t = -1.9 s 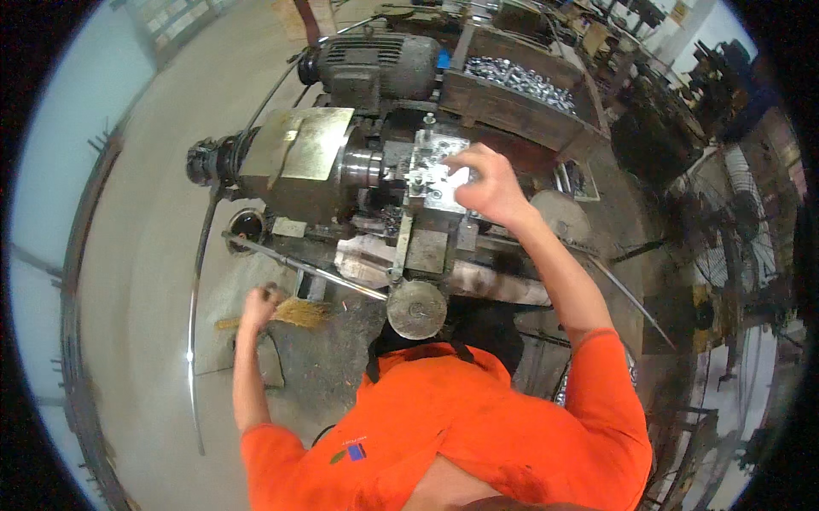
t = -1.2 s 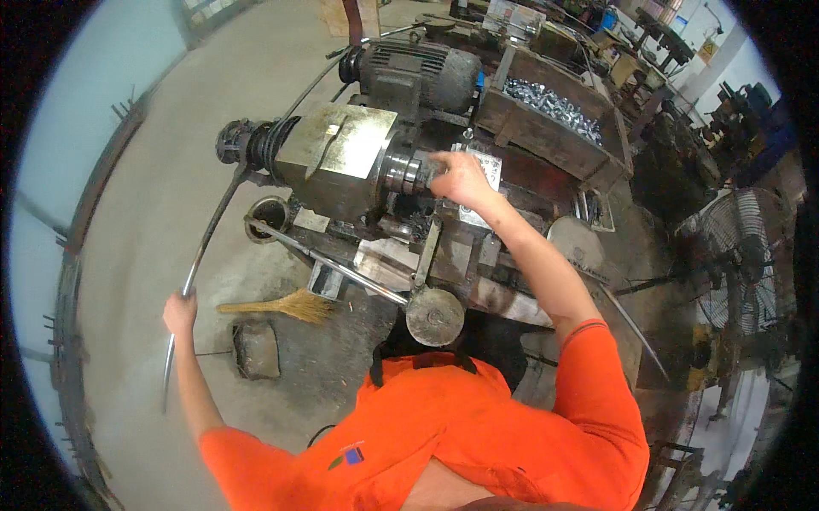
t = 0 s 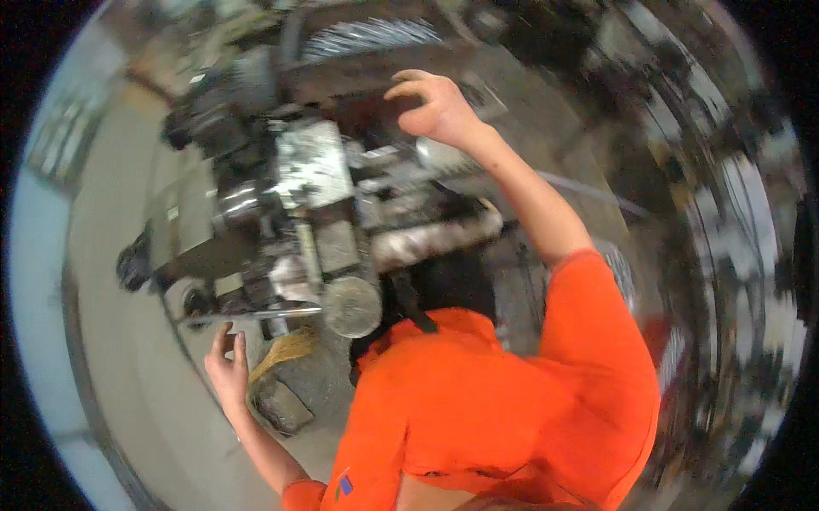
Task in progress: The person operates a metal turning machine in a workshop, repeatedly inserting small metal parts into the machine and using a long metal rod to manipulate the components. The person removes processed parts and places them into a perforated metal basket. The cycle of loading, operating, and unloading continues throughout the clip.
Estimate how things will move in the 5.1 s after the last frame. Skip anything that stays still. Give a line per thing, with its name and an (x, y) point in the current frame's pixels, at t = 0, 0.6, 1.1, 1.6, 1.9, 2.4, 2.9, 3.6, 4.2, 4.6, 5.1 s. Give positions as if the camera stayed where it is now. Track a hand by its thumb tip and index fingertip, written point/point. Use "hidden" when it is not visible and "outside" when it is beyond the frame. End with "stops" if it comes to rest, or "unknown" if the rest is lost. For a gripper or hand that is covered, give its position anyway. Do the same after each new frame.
long curved metal clamping lever: (179, 345) (179, 345) (179, 345) (179, 345) (179, 345) (200, 384) (173, 371) (177, 386) stops
metal feed lever on large disc: (589, 190) (589, 190) (589, 190) (589, 190) (589, 190) (589, 190) (589, 190) (589, 190) (575, 197) (536, 246) (536, 242)
small shiny metal part: hidden (551, 307) (523, 251) (347, 272) (314, 274) (270, 192) (262, 187) (271, 192) stops
left hand: (238, 335)/(229, 324) (282, 282)/(275, 283) (287, 276)/(285, 269) (332, 269)/(355, 278) (329, 263)/(327, 274) (237, 419)/(223, 420) (198, 424)/(196, 427) (288, 330)/(278, 332) (230, 328)/(233, 328) (220, 325)/(224, 320) (214, 319)/(218, 317)
right hand: (408, 117)/(391, 92) (550, 315)/(550, 308) (533, 282)/(520, 260) (378, 302)/(352, 286) (358, 300)/(333, 284) (282, 198)/(281, 195) (265, 190)/(276, 182) (480, 157)/(473, 149) (585, 210)/(589, 199) (547, 281)/(552, 279) (547, 278)/(555, 270)

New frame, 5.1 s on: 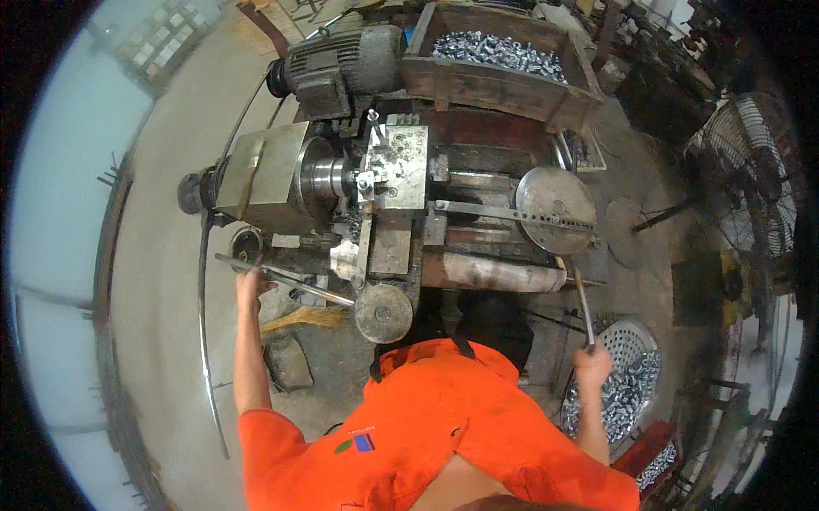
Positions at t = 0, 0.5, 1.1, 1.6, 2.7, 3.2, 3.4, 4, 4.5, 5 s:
long curved metal clamping lever: (202, 309) (202, 309) (202, 309) (202, 309) (202, 309) (202, 309) (201, 308) (218, 291) (224, 290) (218, 285)
metal feed lever on large disc: (585, 310) (641, 279) (651, 291) stops
sliding steel tool block: (397, 167) (420, 166) (403, 162) stops
left hand: (257, 265)/(261, 264) (286, 288)/(280, 281) (318, 290)/(307, 289) (307, 309)/(302, 313) (269, 319)/(270, 320) (191, 335)/(191, 338) (204, 345)/(211, 354) (232, 347)/(237, 360) (246, 346)/(237, 354) (244, 297)/(238, 285)
right hand: (580, 351)/(591, 345) (613, 280)/(632, 259) outside outside outside (377, 166)/(347, 134) (358, 194)/(358, 183) (350, 187)/(355, 179) (362, 179)/(363, 175) (607, 260)/(602, 240)

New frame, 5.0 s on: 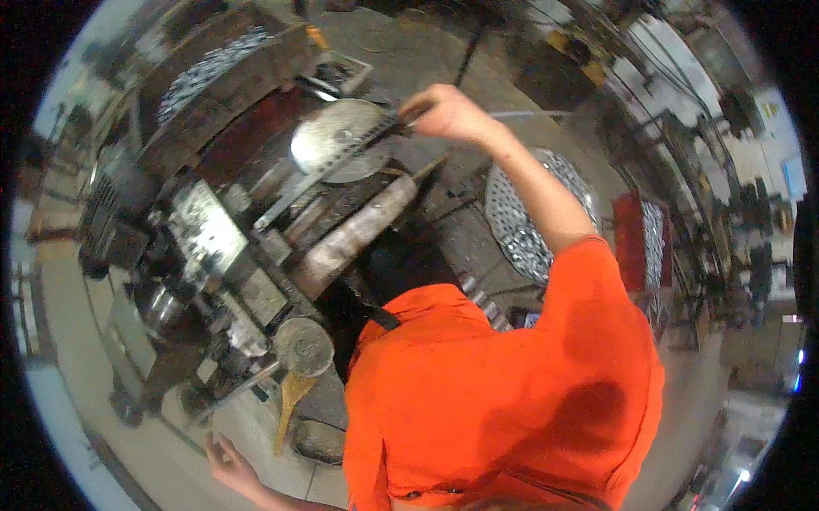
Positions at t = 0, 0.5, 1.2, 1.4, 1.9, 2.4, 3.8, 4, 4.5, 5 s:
long curved metal clamping lever: (192, 443) (192, 443) (192, 443) (192, 443) (225, 453) (227, 453) (219, 476) stops
metal feed lever on large disc: (512, 114) (512, 114) (512, 114) (512, 114) (512, 114) (512, 114) (512, 114) (512, 114) (481, 117) (453, 185)
small shiny metal part: hidden (505, 243) (504, 185) (336, 179) (186, 263) (185, 265) (187, 271) stops
left hand: (221, 439)/(210, 435) (227, 392)/(216, 384) (234, 421)/(222, 415) (222, 458)/(212, 455) (277, 471)/(261, 478) (274, 469)/(261, 478) (240, 428)/(238, 431) (276, 381)/(259, 380) (221, 410)/(226, 409) (206, 393)/(214, 393)
right hand: (423, 130)/(406, 119) (514, 247)/(511, 242) (517, 194)/(505, 193) (373, 177)/(344, 186) (198, 275)/(193, 273) (200, 274)/(192, 273) (273, 171)/(257, 168) (390, 134)/(380, 128) (490, 134)/(495, 117) (482, 212)/(485, 205)

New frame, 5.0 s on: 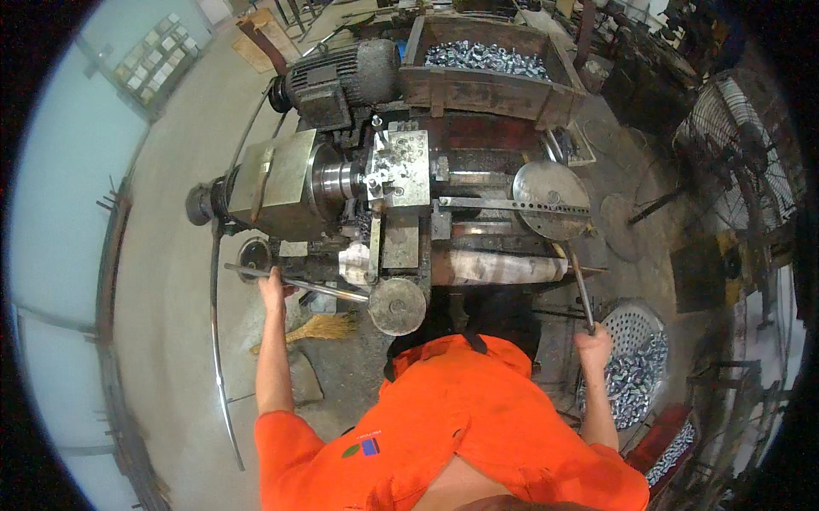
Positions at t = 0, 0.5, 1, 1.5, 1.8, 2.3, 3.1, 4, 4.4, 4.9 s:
long curved metal clamping lever: (214, 319) (214, 319) (214, 319) (214, 319) (214, 319) (214, 319) (225, 314) (232, 285) (221, 279) (223, 280)
metal feed lever on large disc: (584, 296) (577, 295) (640, 257) (647, 264) stops
left hand: (275, 265)/(278, 271) (274, 265)/(281, 278) (277, 264)/(287, 273) (318, 300)/(306, 301) (326, 302)/(316, 307) (292, 309)/(286, 304) (218, 328)/(229, 346) (248, 320)/(248, 324) (220, 297)/(226, 300) (224, 298)/(232, 298)
right hand: (586, 333)/(591, 330) (578, 336)/(587, 325) (635, 262)/(652, 241) (565, 305)/(572, 288) (561, 297)/(561, 285) (422, 186)/(409, 168) (355, 190)/(359, 182) (432, 96)/(420, 65) (595, 247)/(596, 228) (606, 378)/(610, 373)

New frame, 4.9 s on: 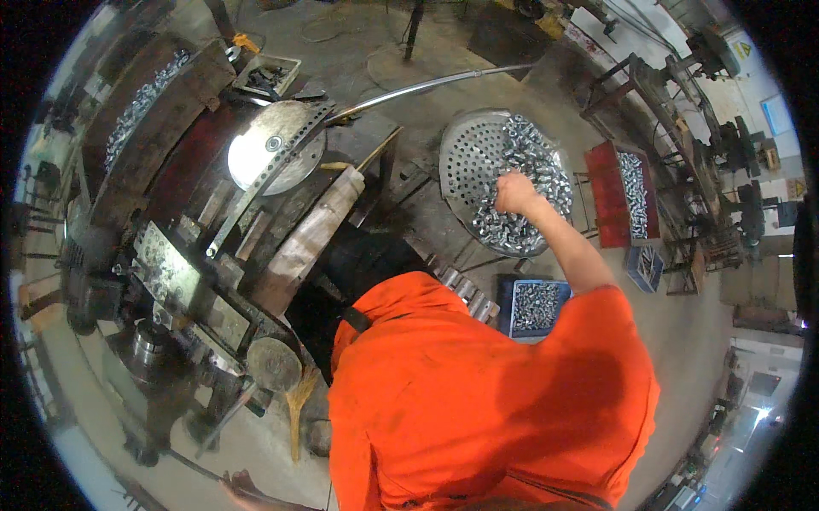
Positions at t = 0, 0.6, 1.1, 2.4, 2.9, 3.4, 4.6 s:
long curved metal clamping lever: (205, 473) (219, 480) outside (231, 496) (230, 500) outside outside
metal feed lever on large disc: (433, 84) (433, 84) (433, 84) (433, 84) (433, 84) (433, 84) (403, 161)
sliding steel tool block: (166, 268) (166, 268) (166, 268) (166, 268) (166, 268) (166, 268) (181, 256)
small shiny metal part: hidden hidden (231, 340) (154, 317) (148, 319) stops
left hand: (220, 481)/(224, 472) (230, 479)/(234, 479) (213, 345)/(254, 338) (289, 482)/(289, 490) (281, 505)/(278, 508) (227, 491)/(222, 494) (209, 421)/(212, 420)
right hand: (502, 198)/(502, 190) (492, 170)/(496, 171) (285, 318)/(246, 338) (164, 318)/(164, 313) (151, 319)/(154, 307) (154, 297)/(149, 295) (439, 188)/(444, 180)

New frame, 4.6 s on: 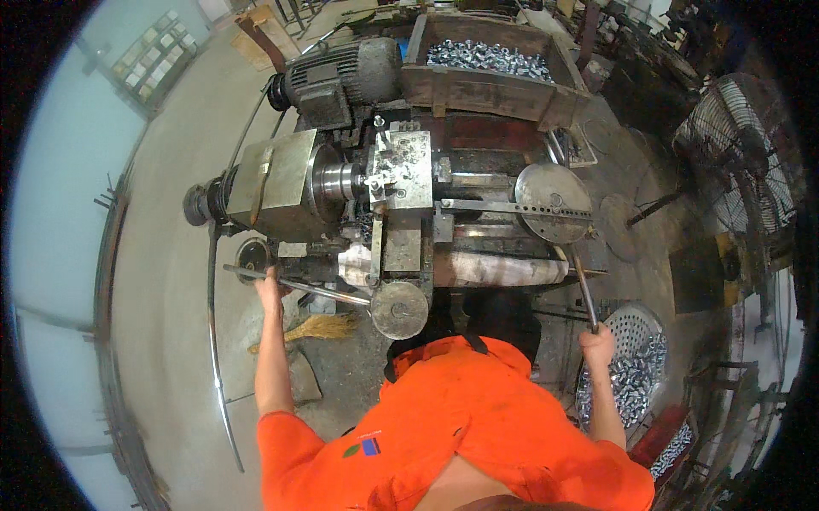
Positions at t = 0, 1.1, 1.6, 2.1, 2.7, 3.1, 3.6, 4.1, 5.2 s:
long curved metal clamping lever: (211, 319) (211, 319) (211, 319) (211, 319) (211, 319) (207, 324) (199, 326) (233, 323) (215, 300)
metal feed lever on large disc: (586, 294) (640, 252) stops
left hand: (272, 265)/(272, 267) (269, 278)/(285, 285) (320, 293)/(310, 297) (324, 306)/(317, 301) (239, 310)/(231, 304) (223, 356)/(219, 359) (210, 353)/(209, 356) (267, 354)/(260, 362) (217, 318)/(222, 314)
right hand: (588, 334)/(594, 332) (662, 234)/(654, 232) (583, 339)/(565, 345) (559, 343)/(544, 349) (507, 279)/(487, 278) (368, 193)/(364, 188) (362, 188)/(360, 181) (366, 186)/(372, 175) (634, 297)/(637, 293)

